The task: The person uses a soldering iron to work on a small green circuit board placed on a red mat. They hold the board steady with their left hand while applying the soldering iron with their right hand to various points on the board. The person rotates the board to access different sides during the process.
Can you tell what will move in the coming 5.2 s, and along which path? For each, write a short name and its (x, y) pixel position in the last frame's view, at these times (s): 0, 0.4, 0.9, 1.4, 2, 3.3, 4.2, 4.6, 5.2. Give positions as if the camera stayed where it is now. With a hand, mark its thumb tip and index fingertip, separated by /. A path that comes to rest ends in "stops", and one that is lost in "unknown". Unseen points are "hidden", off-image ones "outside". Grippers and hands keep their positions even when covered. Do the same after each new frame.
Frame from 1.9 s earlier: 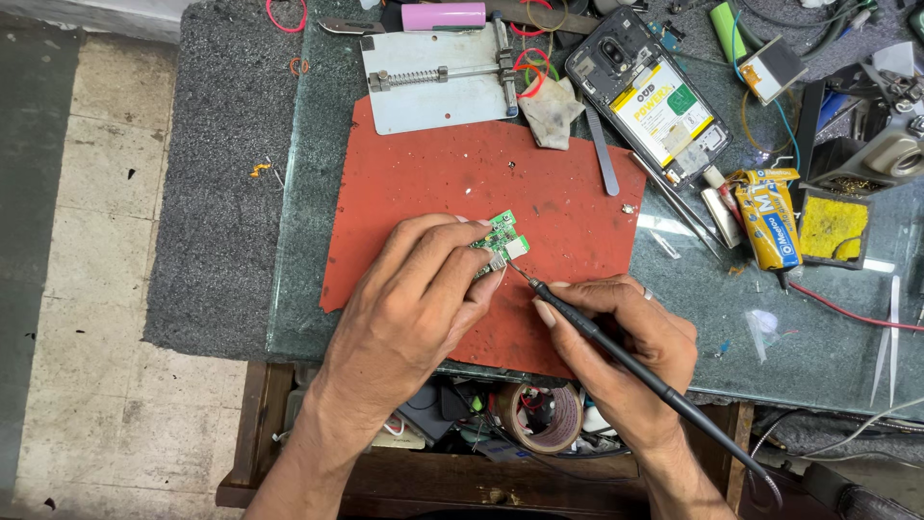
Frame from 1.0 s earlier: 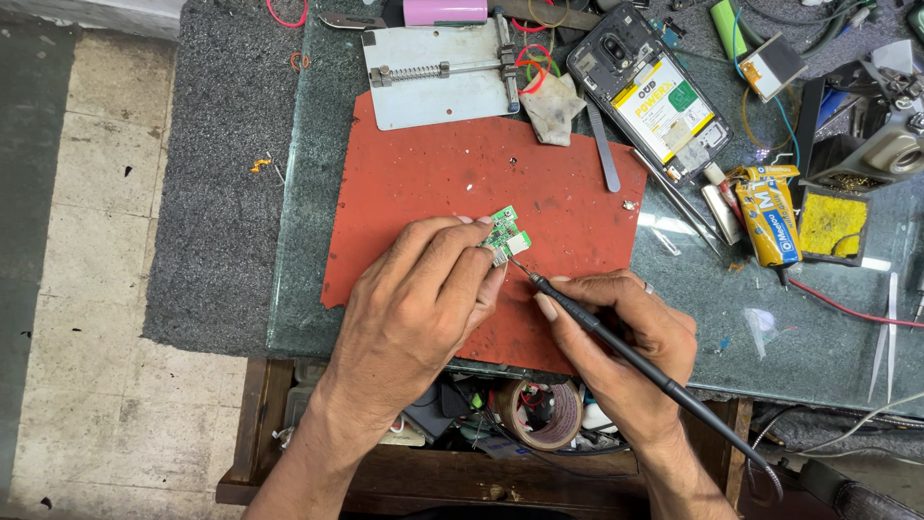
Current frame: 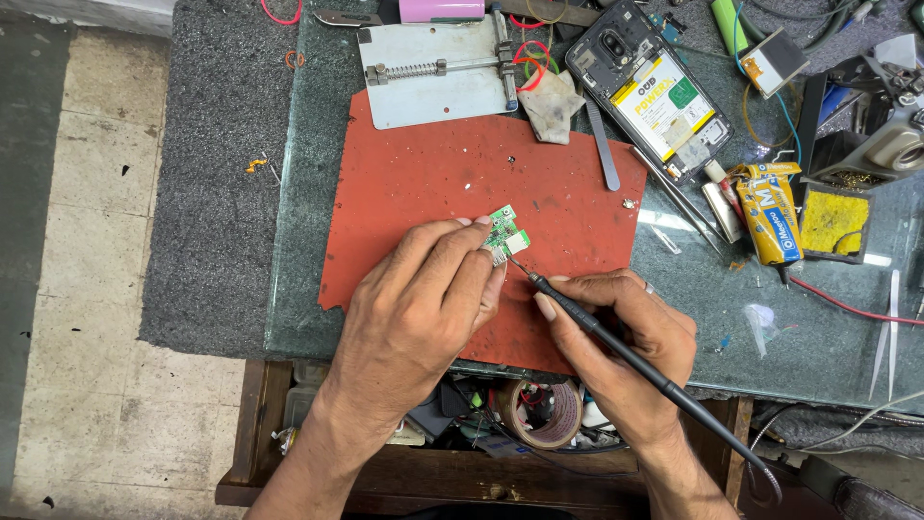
small green circuit board: (500, 237) (499, 238) (499, 238) (499, 237) hidden (500, 241) (524, 288) (532, 292) (530, 280)
black soldering iron: (635, 363) (636, 364) (636, 361) (638, 356) (639, 358) (668, 349) (686, 350) stops
right hand: (546, 305)/(562, 283) (547, 309)/(560, 287) (548, 307)/(560, 288) (548, 302)/(560, 281) (547, 305)/(559, 283) (614, 288)/(615, 270) (643, 279)/(646, 263) stops

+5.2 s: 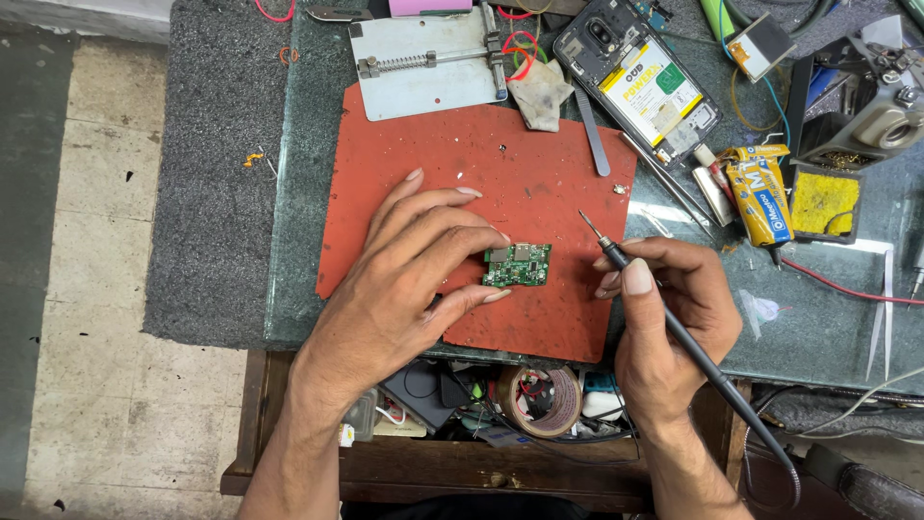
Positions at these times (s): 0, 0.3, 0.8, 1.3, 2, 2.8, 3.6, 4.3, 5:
black soldering iron: (679, 334) (680, 331) (680, 333) (681, 335) (687, 335) (690, 361) (713, 342) (694, 359) (693, 357)
right hand: (635, 265)/(638, 249) (636, 265)/(639, 250) (634, 265)/(638, 246) (634, 266)/(637, 255) (609, 274)/(614, 250) (593, 299)/(610, 292) (606, 289)/(610, 275) (585, 293)/(596, 280) (586, 289)/(592, 277)

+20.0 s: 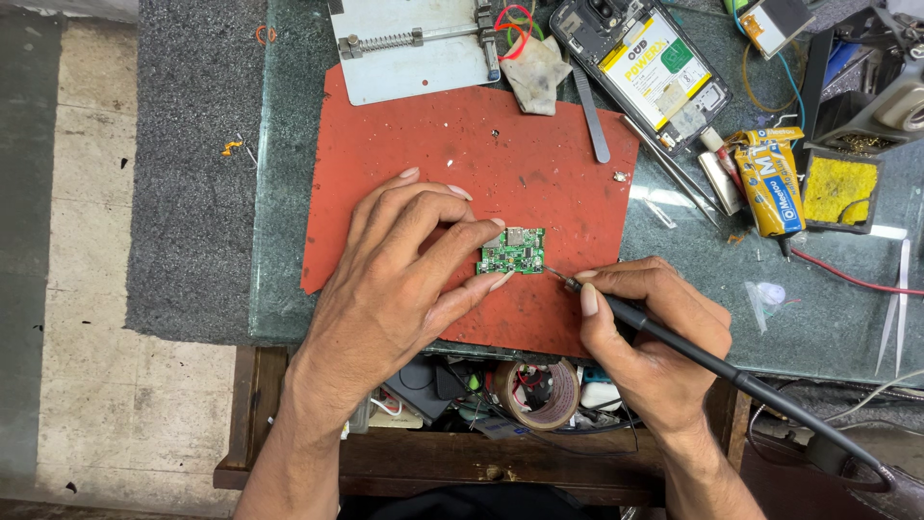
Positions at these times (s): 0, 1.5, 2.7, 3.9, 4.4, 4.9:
black soldering iron: (705, 360) (703, 365) (684, 378) (692, 377) (705, 369) (705, 369)
left hand: (500, 290)/(495, 234) (498, 289)/(494, 233) (499, 290)/(500, 229) (497, 287)/(502, 233) (475, 290)/(485, 267) (496, 305)/(493, 281)
right hand: (587, 288)/(593, 284) (589, 289)/(600, 283) (581, 293)/(593, 284) (584, 292)/(596, 288) (606, 295)/(615, 288) (605, 294)/(615, 288)

